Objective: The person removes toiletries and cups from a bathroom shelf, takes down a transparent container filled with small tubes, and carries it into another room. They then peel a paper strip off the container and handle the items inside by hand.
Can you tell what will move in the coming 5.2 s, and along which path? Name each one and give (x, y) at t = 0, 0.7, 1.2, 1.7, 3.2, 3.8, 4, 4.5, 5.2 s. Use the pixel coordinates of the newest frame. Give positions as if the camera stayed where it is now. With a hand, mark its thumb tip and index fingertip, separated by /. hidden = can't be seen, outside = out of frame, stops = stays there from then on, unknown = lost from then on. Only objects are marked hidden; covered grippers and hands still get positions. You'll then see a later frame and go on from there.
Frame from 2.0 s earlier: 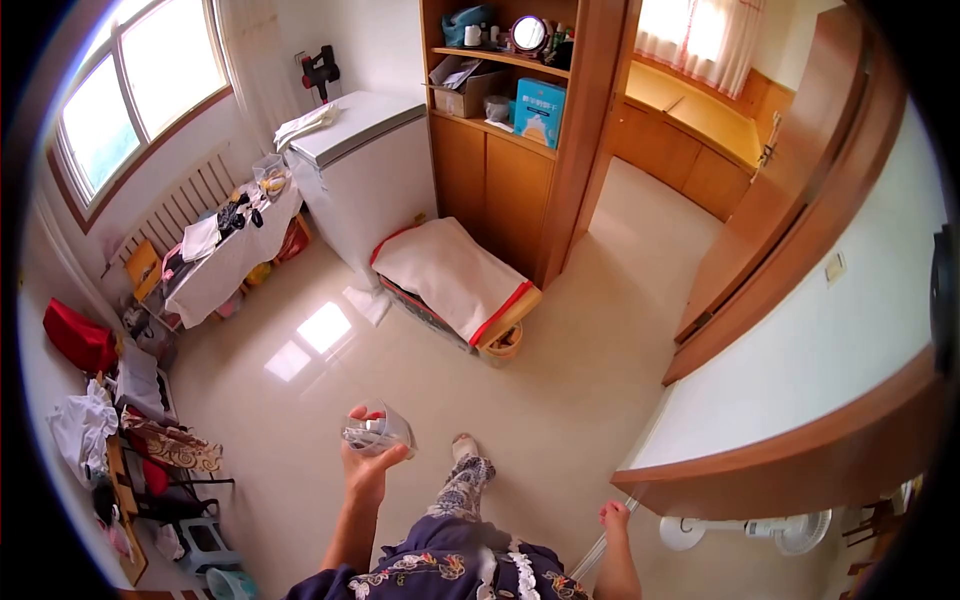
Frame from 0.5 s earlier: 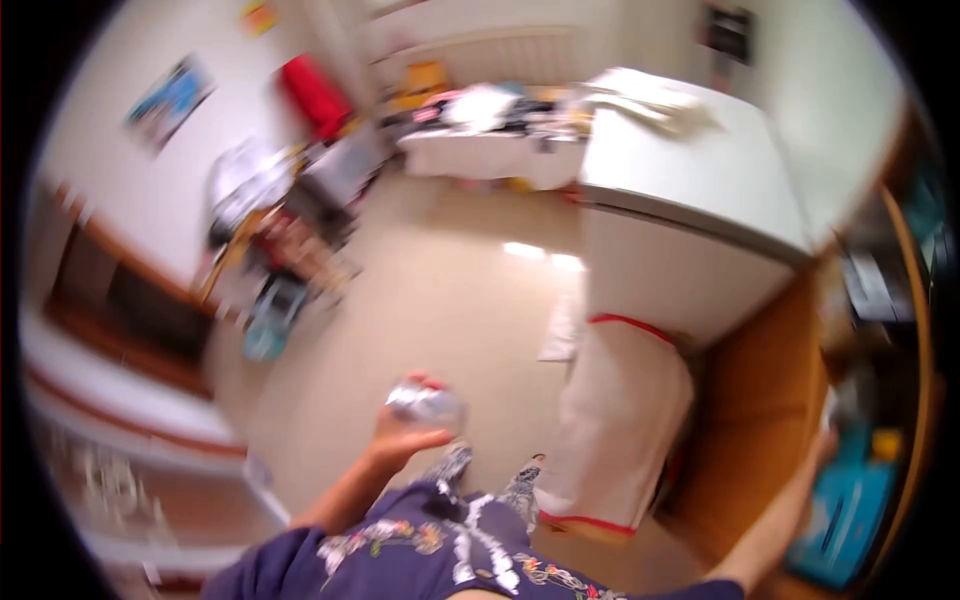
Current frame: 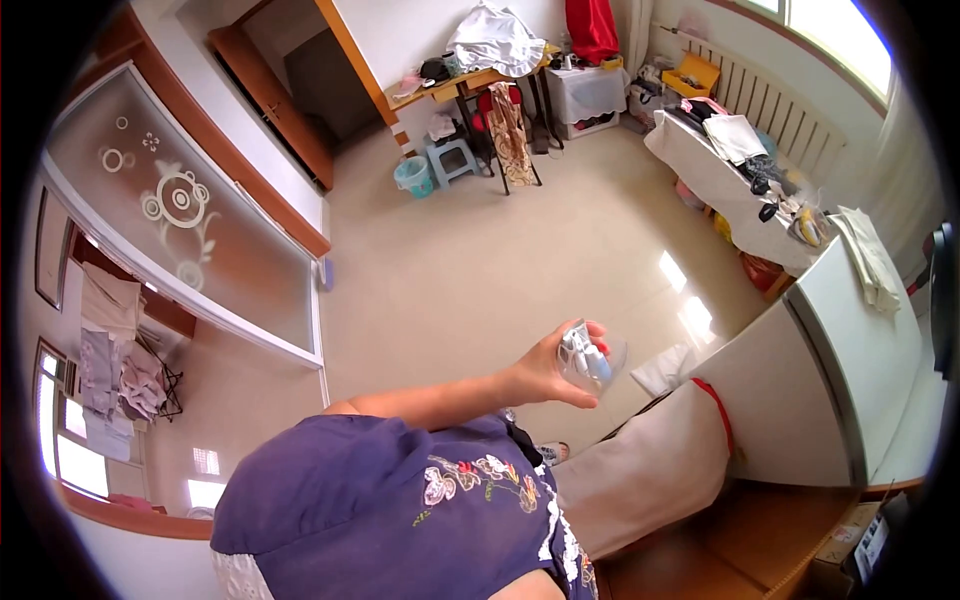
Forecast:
clear plastic container of small tubes: (591, 348) (577, 344) (623, 377) (675, 517) (655, 500) (651, 389) (605, 311) (398, 198) (292, 174)
small white card with metal clips: outside outside outside (740, 489) (715, 474) outside hidden hidden hidden

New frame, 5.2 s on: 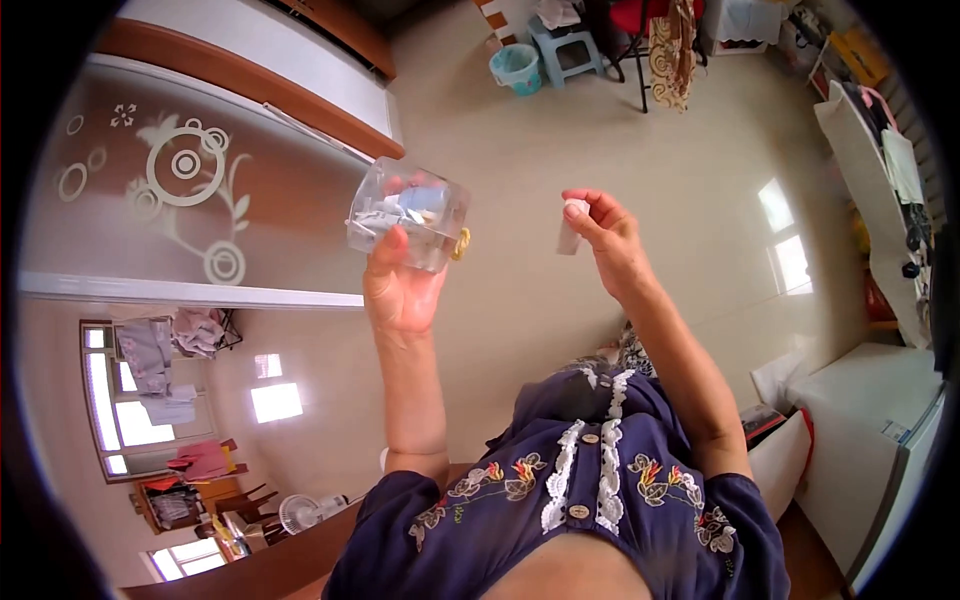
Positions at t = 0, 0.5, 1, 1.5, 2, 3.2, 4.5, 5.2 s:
clear plastic container of small tubes: (406, 216) (435, 40) (398, 24) (380, 35) (401, 24) (411, 22) (405, 26) (418, 19)
small white paper strip: (571, 226) (525, 31) (457, 22) (434, 40) (449, 32) (459, 31) (466, 36) (466, 26)
left hand: (391, 233)/(397, 183) (430, 27)/(422, 28) (401, 15)/(387, 17) (385, 28)/(368, 29) (404, 15)/(388, 19) (409, 16)/(398, 15) (394, 15)/(397, 21) (414, 9)/(410, 14)
right hand: (569, 204)/(568, 201) (533, 30)/(540, 44) (464, 15)/(464, 28) (444, 30)/(439, 33) (454, 31)/(451, 25) (462, 28)/(491, 28) (470, 37)/(500, 36) (475, 27)/(490, 29)

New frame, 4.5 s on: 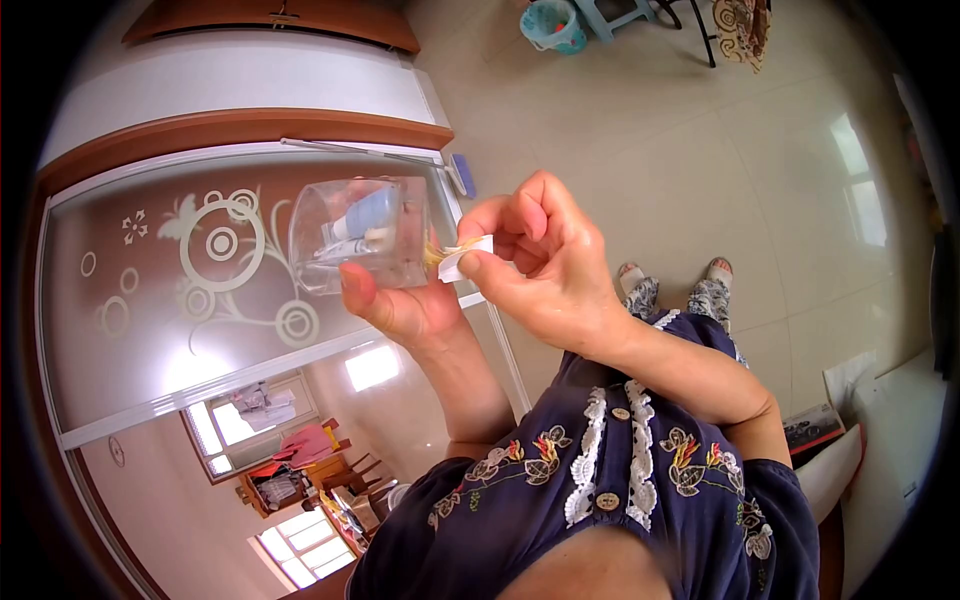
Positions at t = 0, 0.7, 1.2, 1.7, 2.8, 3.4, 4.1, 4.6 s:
clear plastic container of small tubes: (362, 234) (374, 221) (371, 230) (383, 223) (411, 214) (425, 202) (419, 211) (448, 201)
small white paper strip: (463, 258) (460, 196) (458, 227) (459, 234) (494, 224) (505, 198) (555, 167) (532, 198)
left hand: (331, 267)/(349, 197) (353, 252)/(361, 180) (355, 253)/(358, 190) (369, 227)/(379, 184) (402, 221)/(414, 176) (418, 201)/(419, 167) (376, 223)/(402, 173) (416, 212)/(440, 159)
right hand: (472, 254)/(524, 232) (475, 192)/(503, 186) (464, 223)/(505, 220) (484, 245)/(484, 217) (493, 233)/(506, 208) (513, 204)/(524, 183) (559, 176)/(568, 159) (554, 205)/(547, 181)

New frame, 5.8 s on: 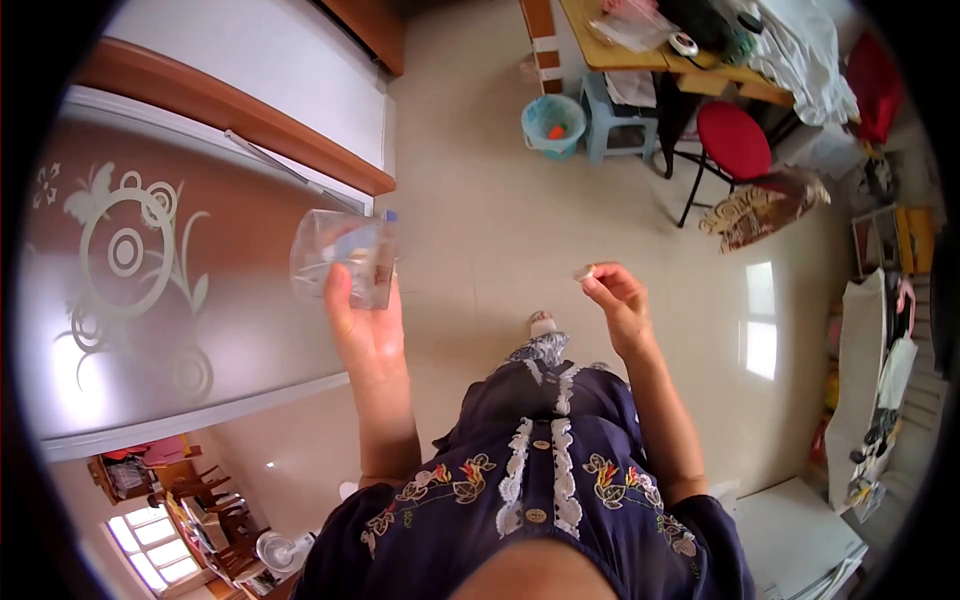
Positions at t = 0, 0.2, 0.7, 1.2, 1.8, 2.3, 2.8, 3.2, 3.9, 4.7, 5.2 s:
clear plastic container of small tubes: (345, 258) (309, 183) (333, 72) (344, 18) outside outside outside outside outside outside outside
small white paper strip: (583, 273) (581, 231) (567, 135) (551, 96) hidden hidden hidden hidden hidden hidden hidden
left hand: (330, 267)/(329, 222) (296, 185)/(302, 160) (320, 62)/(320, 68) (335, 5)/(331, 19) outside outside outside outside outside outside outside
right hand: (586, 280)/(586, 274) (583, 238)/(583, 234) (571, 138)/(572, 142) (552, 94)/(556, 98) (549, 89)/(551, 91) (551, 135)/(556, 138) outside (491, 6)/(494, 9) outside outside outside

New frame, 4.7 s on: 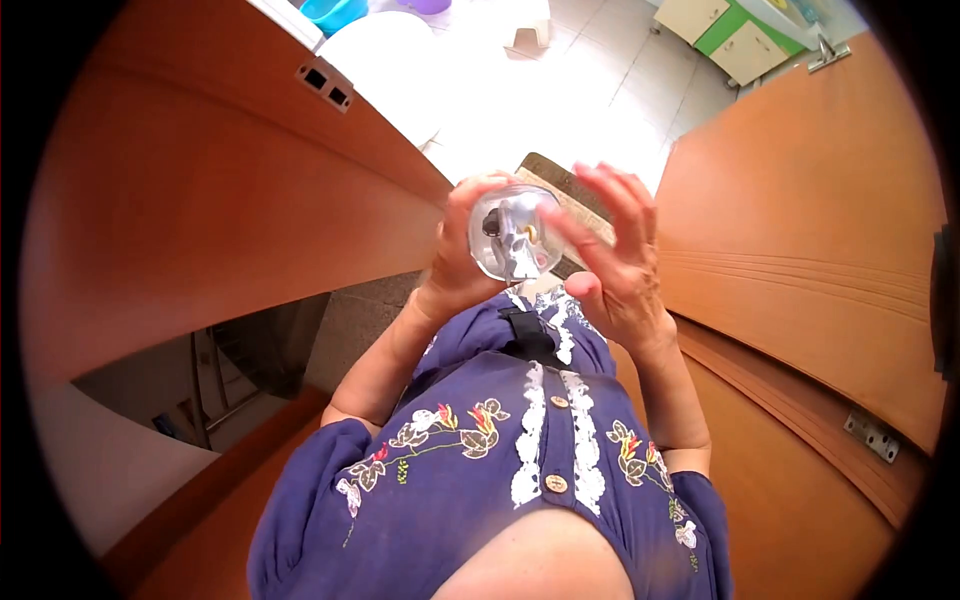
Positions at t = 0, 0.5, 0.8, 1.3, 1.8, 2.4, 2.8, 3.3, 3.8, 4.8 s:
clear plastic container of small tubes: (516, 234) (566, 274) (605, 268) (590, 258) (595, 279) (576, 272) (560, 289) (578, 275) stops
left hand: (546, 265)/(503, 183) (602, 306)/(569, 222) (628, 301)/(611, 221) (610, 287)/(592, 214) (608, 304)/(602, 237) (580, 310)/(587, 236) (561, 327)/(573, 251) (574, 310)/(590, 241) (576, 314)/(592, 237) (581, 308)/(597, 235)
right hand: (558, 284)/(554, 212) (706, 309)/(666, 250) (714, 315)/(696, 275) (644, 290)/(646, 283) (619, 303)/(611, 297) (613, 282)/(591, 282) (603, 308)/(573, 296) (599, 296)/(582, 285) (608, 303)/(596, 287) (616, 287)/(603, 259)

